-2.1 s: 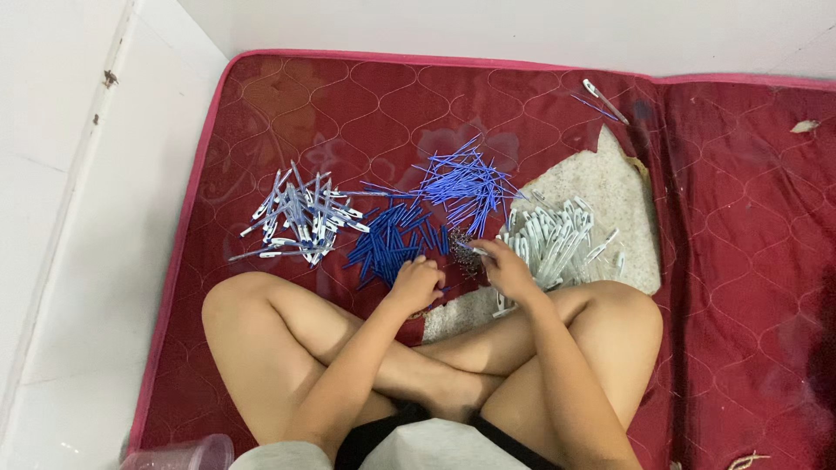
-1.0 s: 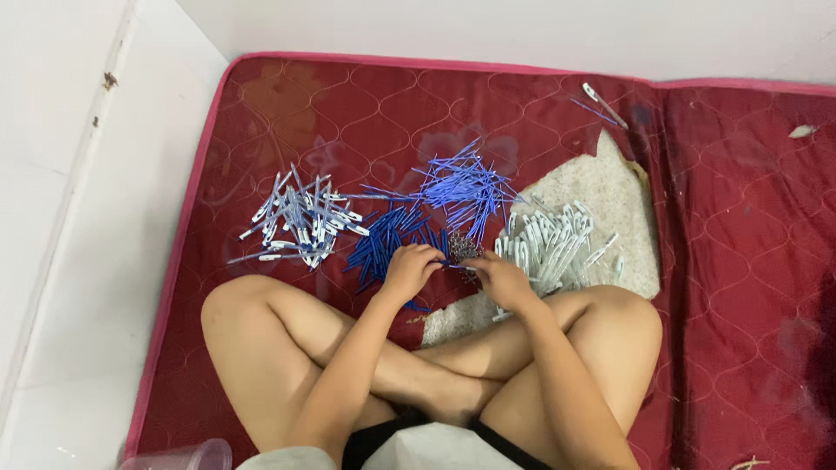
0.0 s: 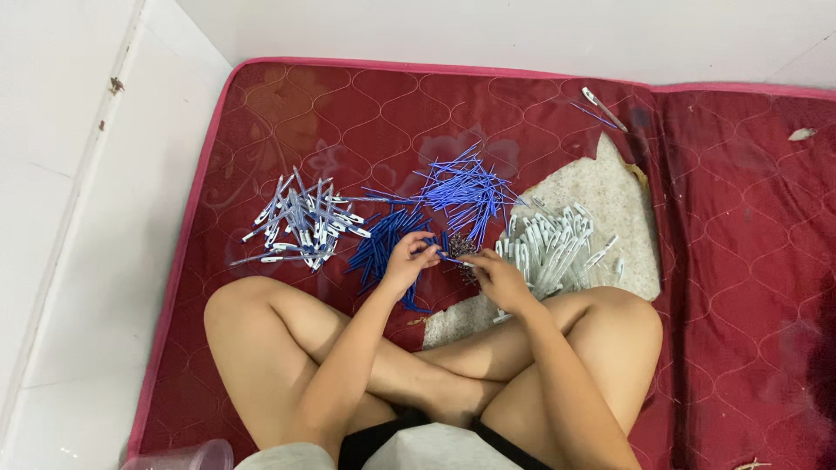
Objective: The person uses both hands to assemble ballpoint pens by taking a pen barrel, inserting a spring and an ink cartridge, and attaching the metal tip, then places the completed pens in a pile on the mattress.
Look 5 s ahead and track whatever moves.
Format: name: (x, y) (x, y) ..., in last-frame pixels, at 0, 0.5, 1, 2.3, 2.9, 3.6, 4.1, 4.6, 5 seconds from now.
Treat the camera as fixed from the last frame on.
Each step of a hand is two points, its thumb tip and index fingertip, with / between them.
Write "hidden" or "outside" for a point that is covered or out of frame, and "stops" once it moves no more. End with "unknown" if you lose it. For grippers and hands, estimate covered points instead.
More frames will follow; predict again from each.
clear pen barrel with white clip: hidden hidden hidden hidden hidden hidden (498, 248) (474, 261) (474, 262)
left hand: (437, 244)/(434, 232) (438, 246)/(433, 234) (441, 246)/(446, 242) (460, 273)/(456, 287) (461, 272)/(465, 263) (310, 222)/(293, 216) (452, 276)/(449, 270) (452, 259)/(450, 256) (451, 254)/(452, 253)
right hand: (475, 269)/(459, 261) (474, 271)/(457, 260) (476, 266)/(461, 256) (465, 281)/(460, 262) (466, 275)/(462, 253) (494, 267)/(508, 267) (493, 259)/(502, 259) (477, 267)/(473, 255) (466, 262)/(472, 266)

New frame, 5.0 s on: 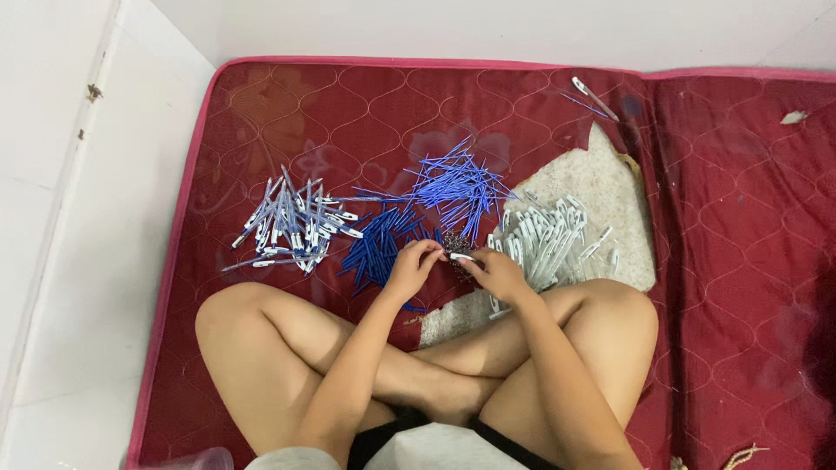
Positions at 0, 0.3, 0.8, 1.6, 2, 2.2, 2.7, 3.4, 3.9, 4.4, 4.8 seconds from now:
clear pen barrel with white clip: (466, 258) (466, 261) (465, 259) (481, 243) (496, 235) (492, 238) (483, 248) (475, 254) (471, 256) stops
thin blue ink cartridge: hidden hidden hidden hidden (445, 214) (437, 227) (442, 244) (456, 246) (452, 249) hidden hidden
left hand: (443, 252)/(444, 250) (448, 254)/(450, 252) (443, 252)/(444, 250) (453, 217)/(444, 209) (440, 218)/(434, 217) (426, 235)/(425, 231) (426, 247)/(423, 243) (430, 253)/(437, 244) (438, 235)/(429, 231) (423, 229)/(419, 220) (427, 230)/(422, 220)
right hand: (459, 260)/(465, 262) (458, 261)/(462, 268) (460, 259)/(462, 265) (476, 239)/(469, 245) (493, 230)/(484, 231) (487, 234)/(479, 227) (479, 241)/(468, 233) (480, 259)/(462, 247) (474, 257)/(455, 246) stops

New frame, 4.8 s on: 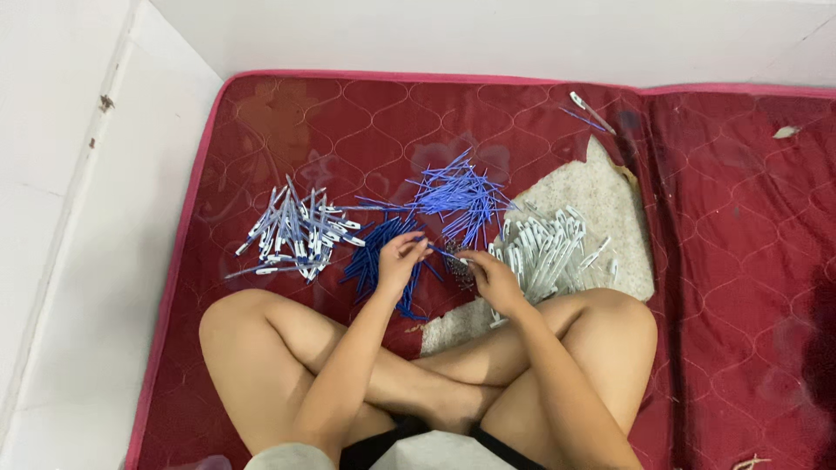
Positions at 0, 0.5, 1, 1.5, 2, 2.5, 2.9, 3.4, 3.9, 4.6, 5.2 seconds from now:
clear pen barrel with white clip: (469, 264) (466, 270) (445, 244) (414, 211) (384, 179) stops
clear pen barrel with white clip: hidden hidden hidden hidden (490, 255) (467, 263) (468, 264) (476, 256) (483, 248) (478, 255) (469, 263)
left hand: (428, 239)/(423, 229) (452, 265)/(458, 269) (412, 246)/(420, 244) (329, 221)/(304, 225) (460, 275)/(455, 267) (448, 254)/(444, 249) (450, 251)/(447, 248) (464, 243)/(466, 239) (443, 216)/(444, 218) (424, 234)/(419, 229) (451, 249)/(446, 245)
right hand: (471, 264)/(454, 253) (460, 271)/(456, 261) (461, 269)/(476, 228) (489, 271)/(501, 270) (488, 265)/(500, 263) (463, 266)/(462, 271) (464, 265)/(463, 270) (470, 254)/(465, 248) (478, 247)/(469, 240) (476, 254)/(462, 249) (465, 261)/(450, 247)

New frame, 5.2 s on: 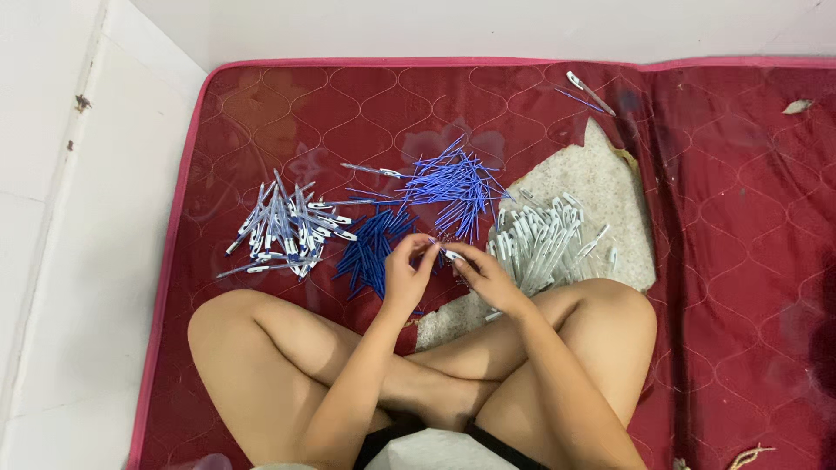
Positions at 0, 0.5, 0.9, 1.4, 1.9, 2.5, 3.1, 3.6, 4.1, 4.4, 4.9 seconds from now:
clear pen barrel with white clip: (458, 258) (463, 258) (457, 263) (458, 262) (461, 265) (458, 272) (443, 265) hidden hidden hidden hidden
clear pen barrel with white clip: hidden hidden hidden hidden hidden hidden hidden hidden (486, 267) (486, 256) (488, 239)
left hand: (439, 244)/(434, 240) (433, 267)/(435, 269) (411, 241)/(412, 224) (413, 240)/(415, 227) (442, 258)/(450, 253) (447, 271)/(445, 283) (431, 262)/(433, 258) (278, 237)/(257, 233) (443, 234)/(450, 228) (446, 240)/(444, 238) (464, 248)/(473, 241)
right hand: (454, 256)/(439, 242) (466, 261)/(448, 248) (460, 264)/(443, 254) (461, 265)/(443, 254) (454, 269)/(449, 255) (448, 275)/(441, 270) (451, 278)/(453, 245) (490, 272)/(492, 274) (487, 246)/(491, 243) (495, 231)/(510, 222) (510, 222)/(525, 214)

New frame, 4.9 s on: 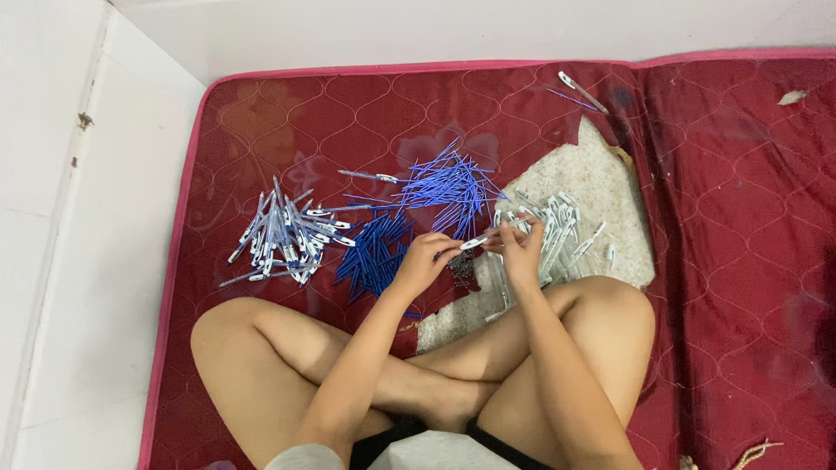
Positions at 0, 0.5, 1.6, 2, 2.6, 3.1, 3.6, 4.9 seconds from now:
clear pen barrel with white clip: (483, 239) (482, 235) (440, 240) (455, 239) (477, 225) (483, 232) (490, 229) (483, 231)
thin blue ink cartridge: hidden hidden hidden hidden (434, 217) (456, 258) (460, 256) (451, 253)
left hand: (460, 248)/(468, 242) (455, 246)/(459, 240) (420, 232)/(421, 223) (440, 222)/(441, 208) (426, 219)/(419, 222) (446, 266)/(444, 259) (435, 271)/(426, 269) (431, 248)/(432, 248)
right hand: (505, 221)/(520, 213) (506, 220)/(521, 213) (456, 248)/(458, 239) (463, 241)/(454, 236) (475, 230)/(469, 231) (469, 238)/(468, 243) (479, 233)/(475, 245) (468, 234)/(466, 245)

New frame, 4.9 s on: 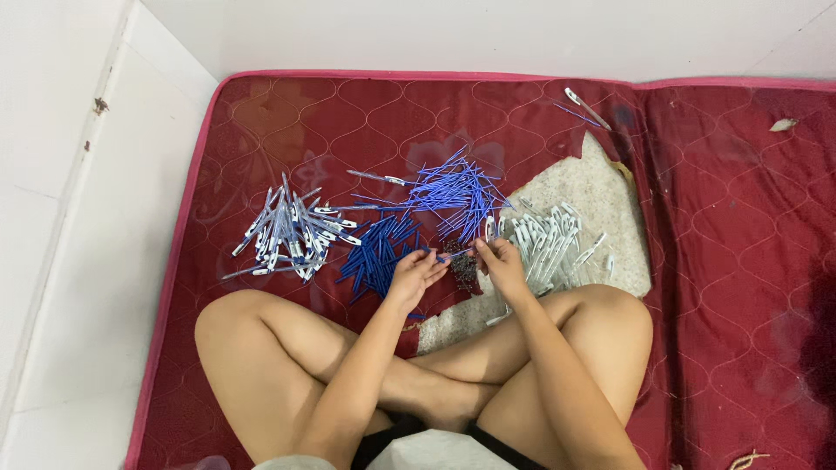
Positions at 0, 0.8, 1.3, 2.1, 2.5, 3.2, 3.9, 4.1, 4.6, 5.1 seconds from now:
clear pen barrel with white clip: (490, 235) (472, 252) (467, 253) (469, 255) (467, 256) (445, 259) (439, 257) (439, 256) (444, 246) (462, 258)
thin blue ink cartridge: (457, 255) (442, 247) (427, 241) (428, 243) (426, 243) (411, 241) (403, 240) (402, 240) hidden hidden
dark blue pen plunger: (434, 260) (416, 245) (395, 235) (394, 235) (396, 236) (387, 231) (378, 228) (376, 228) (352, 234) (425, 257)
left hand: (437, 249)/(438, 249) (421, 239)/(420, 243) (399, 231)/(396, 229) (396, 231)/(394, 229) (404, 232)/(400, 229) (392, 228)/(389, 225) (384, 224)/(382, 220) (380, 224)/(378, 220) (353, 233)/(357, 231) (439, 265)/(427, 259)
right hand: (476, 237)/(473, 248) (454, 257)/(456, 244) (459, 255)/(456, 244) (460, 259)/(456, 244) (462, 261)/(456, 243) (466, 270)/(449, 248) (463, 269)/(448, 247) (467, 267)/(449, 245) (467, 268)/(453, 241) (477, 256)/(479, 240)

